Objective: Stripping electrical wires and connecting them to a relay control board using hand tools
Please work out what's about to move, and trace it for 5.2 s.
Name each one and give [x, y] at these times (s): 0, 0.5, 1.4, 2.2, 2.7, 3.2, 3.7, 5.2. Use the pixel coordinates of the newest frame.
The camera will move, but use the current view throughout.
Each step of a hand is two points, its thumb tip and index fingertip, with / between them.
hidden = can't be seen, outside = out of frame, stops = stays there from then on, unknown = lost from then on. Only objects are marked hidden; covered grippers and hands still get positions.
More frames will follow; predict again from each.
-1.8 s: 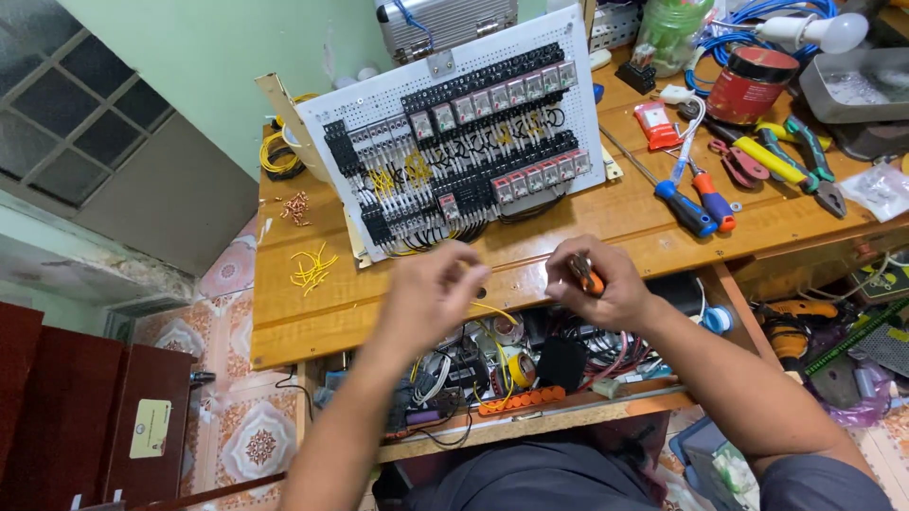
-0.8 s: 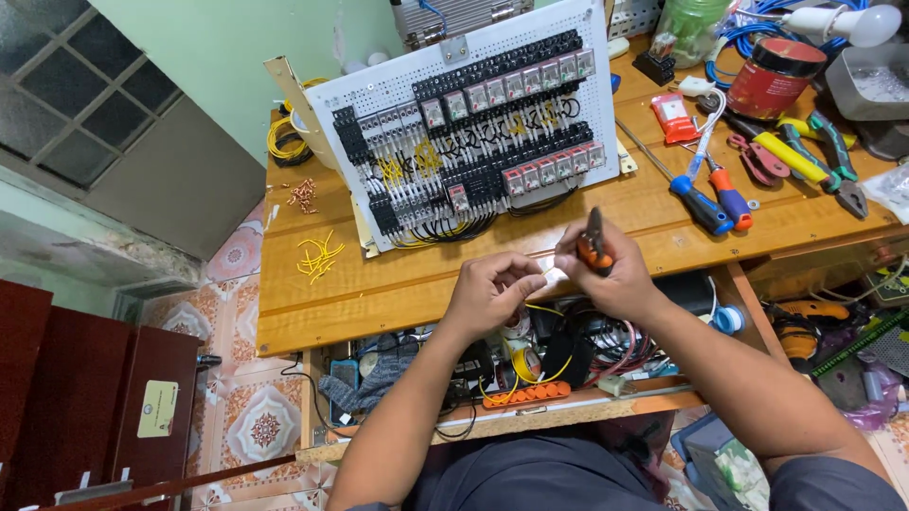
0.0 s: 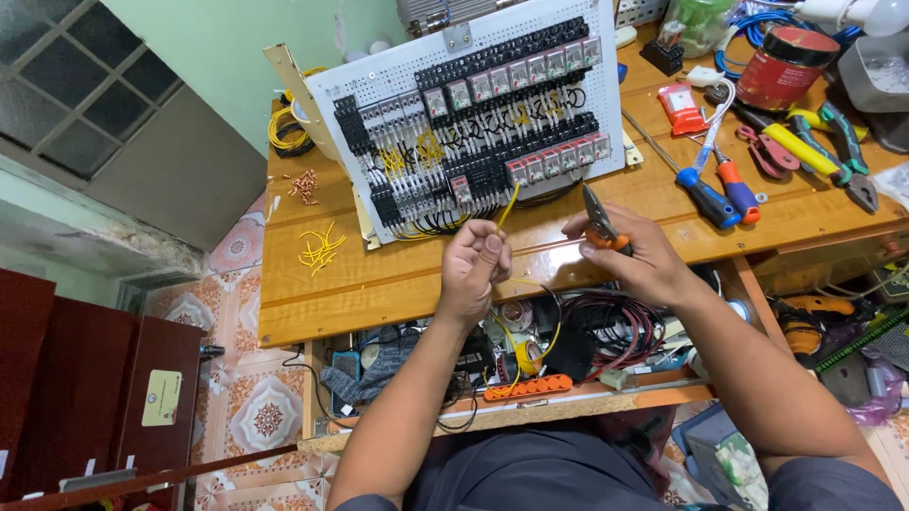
orange-handled pliers: [601, 227] [575, 252] [541, 257] [532, 249] [518, 265] [514, 248] [521, 245] [537, 220]
long yellow wire: [498, 229] [495, 232] [519, 246] [507, 250] [495, 260] [488, 250] [497, 239] [506, 257]
left hand: [498, 231]/[501, 231] [490, 239]/[497, 235] [514, 251]/[520, 250] [516, 250]/[520, 251] [526, 261]/[491, 274] [506, 243]/[472, 264] [500, 240]/[504, 237] [511, 224]/[481, 265]
right hand: [579, 247]/[566, 231] [562, 268]/[548, 229] [534, 278]/[524, 248] [540, 258]/[526, 227] [520, 286]/[508, 259] [517, 283]/[502, 252] [528, 275]/[501, 234] [543, 249]/[522, 213]

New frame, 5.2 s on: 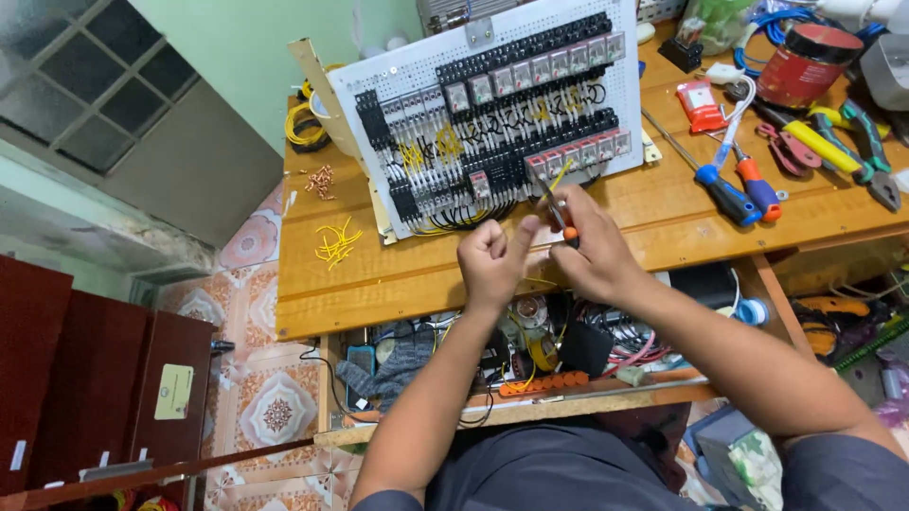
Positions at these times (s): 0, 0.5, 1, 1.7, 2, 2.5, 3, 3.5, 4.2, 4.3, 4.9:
orange-handled pliers: [558, 216] [372, 225] [364, 236] [407, 219] [562, 200] [570, 233] [625, 201] [613, 191] [546, 236] [544, 236] [545, 243]
long yellow wire: [525, 253] hidden hidden [527, 270] [522, 274] [526, 249] [536, 234] [469, 201] [521, 225] [522, 227] [515, 242]
short yellow insulation piece: [562, 172] [345, 227] [337, 241] [356, 276] stops
left hand: [532, 219]/[500, 260] [485, 219]/[495, 231] [459, 252]/[464, 254] [512, 242]/[514, 233] [539, 232]/[521, 229] [535, 254]/[527, 228] [530, 234]/[539, 228] [472, 211]/[481, 209] [519, 230]/[522, 229] [521, 229]/[525, 230] [526, 243]/[522, 243]
right hand: [563, 245]/[543, 209] [400, 248]/[407, 241] [391, 247]/[403, 248] [417, 234]/[414, 225] [519, 225]/[531, 196] [533, 243]/[543, 225] [579, 191]/[601, 185] [579, 202]/[576, 190] [543, 247]/[535, 224] [539, 248]/[532, 226] [548, 255]/[537, 234]

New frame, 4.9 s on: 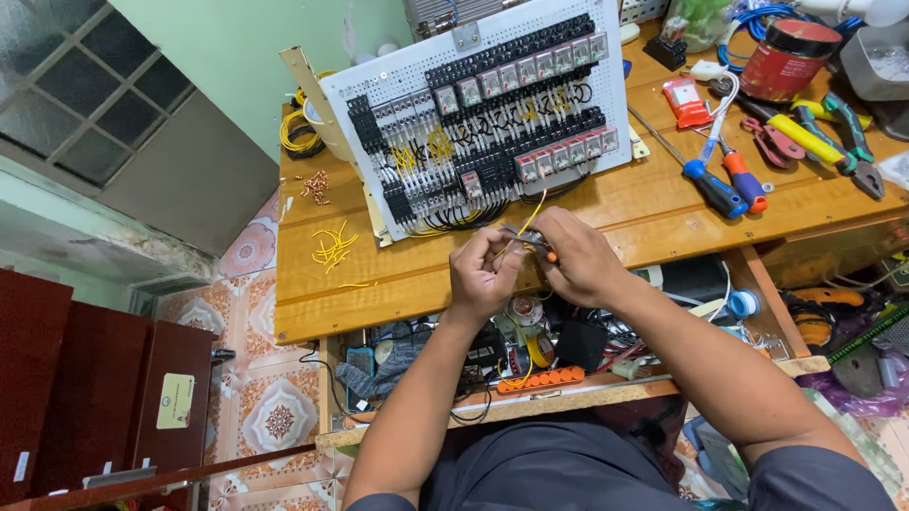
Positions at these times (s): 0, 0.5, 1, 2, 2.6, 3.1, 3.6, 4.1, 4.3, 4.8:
orange-handled pliers: [538, 246] [542, 239] [535, 247] [534, 243] [540, 238] [541, 244] [541, 233] [542, 226] [540, 232] [543, 245]
long yellow wire: [508, 246] [515, 239] [506, 243] [511, 231] [515, 227] [513, 234] [513, 238] [516, 225] [513, 229] [515, 244]
left hand: [519, 246]/[516, 246] [517, 238]/[524, 242] [542, 244]/[513, 253] [511, 233]/[514, 236] [509, 232]/[518, 240] [543, 241]/[505, 262] [546, 238]/[500, 260] [527, 229]/[530, 227] [551, 240]/[521, 241] [545, 244]/[508, 266]
right hand: [542, 257]/[530, 237] [549, 248]/[529, 219] [534, 259]/[529, 239] [541, 261]/[523, 227] [547, 254]/[534, 223] [534, 251]/[526, 228] [538, 252]/[522, 221] [556, 246]/[541, 215] [546, 253]/[534, 223] [537, 255]/[527, 232]

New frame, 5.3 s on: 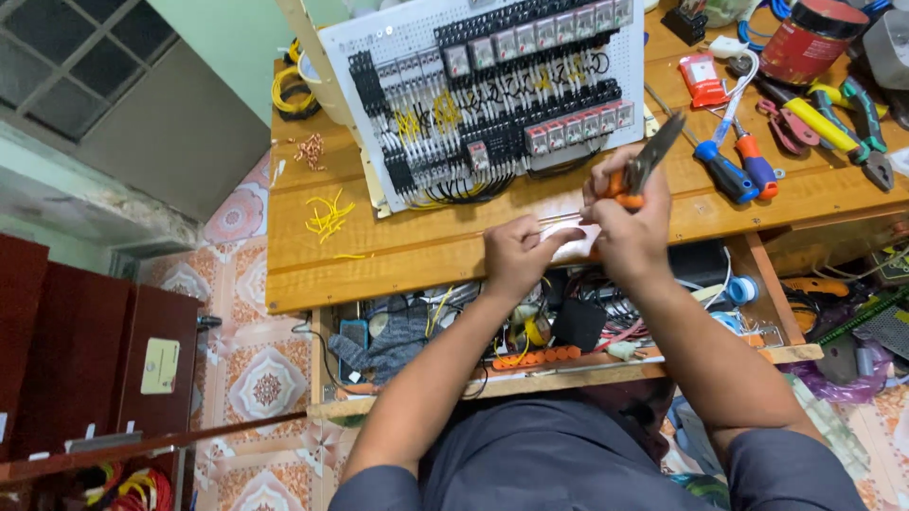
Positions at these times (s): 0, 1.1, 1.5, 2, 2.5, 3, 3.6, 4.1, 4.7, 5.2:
orange-handled pliers: [633, 175] [547, 207] [555, 210] [550, 217] [549, 213] [561, 192] [338, 269] [425, 233] [579, 186] [593, 186]
long yellow wire: [551, 220] [524, 195] [531, 198] [517, 212] [513, 212] [499, 244] [495, 195] [520, 304] [526, 241] [533, 232]
short yellow insulation piece: hidden hidden hidden hidden hidden [552, 151] [416, 211] [322, 252] stops
left hand: [575, 234]/[529, 251] [517, 195]/[528, 208] [545, 215]/[535, 207] [550, 217]/[513, 226] [545, 210]/[506, 225] [523, 189]/[496, 208] [516, 189]/[500, 207] [512, 192]/[501, 190] [523, 205]/[522, 190] [534, 213]/[528, 193]
right hand: [583, 206]/[611, 168] [562, 233]/[543, 195] [563, 232]/[550, 203] [555, 239]/[537, 212] [555, 237]/[541, 209] [560, 220]/[546, 193] [328, 282]/[324, 278] [419, 252]/[390, 243] [529, 215]/[547, 184] [534, 204]/[553, 185]

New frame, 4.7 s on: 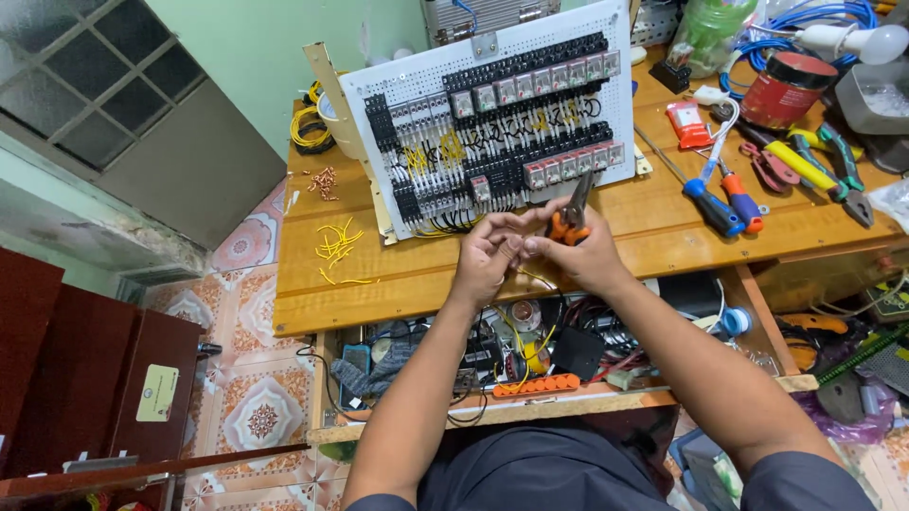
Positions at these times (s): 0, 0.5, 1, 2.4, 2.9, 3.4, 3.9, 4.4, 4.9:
orange-handled pliers: [572, 219] [585, 219] [636, 196] [558, 246] stops
long yellow wire: [523, 270] [530, 261] [538, 251] [548, 227] [553, 229] [543, 240] [543, 237] [538, 218] [542, 223]
left hand: [520, 235]/[520, 222] [531, 243]/[525, 224] [533, 252]/[543, 246] [546, 226]/[546, 227] [550, 234]/[551, 235] [581, 264]/[562, 251] [559, 244]/[536, 269] [543, 224]/[544, 226] [530, 224]/[542, 233]
right hand: [526, 244]/[543, 216] [531, 235]/[548, 217] [579, 196]/[606, 185] [554, 264]/[546, 240] [566, 265]/[554, 241] [566, 267]/[560, 238] [552, 271]/[551, 246] [559, 274]/[542, 240] [564, 257]/[552, 230]

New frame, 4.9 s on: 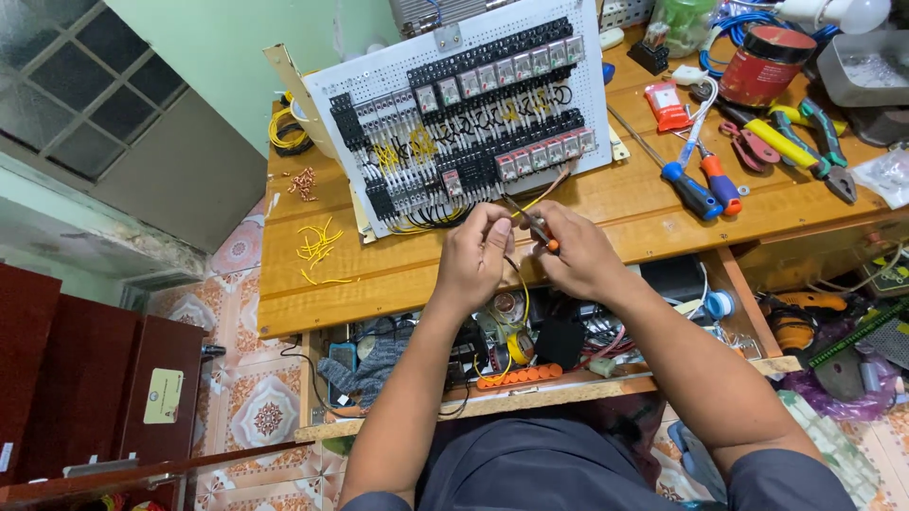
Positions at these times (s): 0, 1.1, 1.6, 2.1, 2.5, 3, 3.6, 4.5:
orange-handled pliers: [540, 233] [617, 177] [552, 224] [549, 227] [559, 223] [552, 223] [551, 222] [558, 218]
long yellow wire: [516, 216] [516, 192] [502, 198] [528, 212] [531, 216] [527, 227] [530, 219] [530, 217]
left hand: [500, 218]/[513, 226] [539, 204]/[510, 229] [494, 198]/[515, 203] [522, 213]/[528, 223] [565, 236]/[531, 232] [557, 224]/[509, 254] [552, 221]/[523, 232] [567, 220]/[518, 244]
right hand: [542, 249]/[528, 222] [591, 200]/[599, 170] [555, 248]/[531, 215] [552, 243]/[534, 216] [558, 237]/[540, 215] [554, 249]/[534, 222] stops

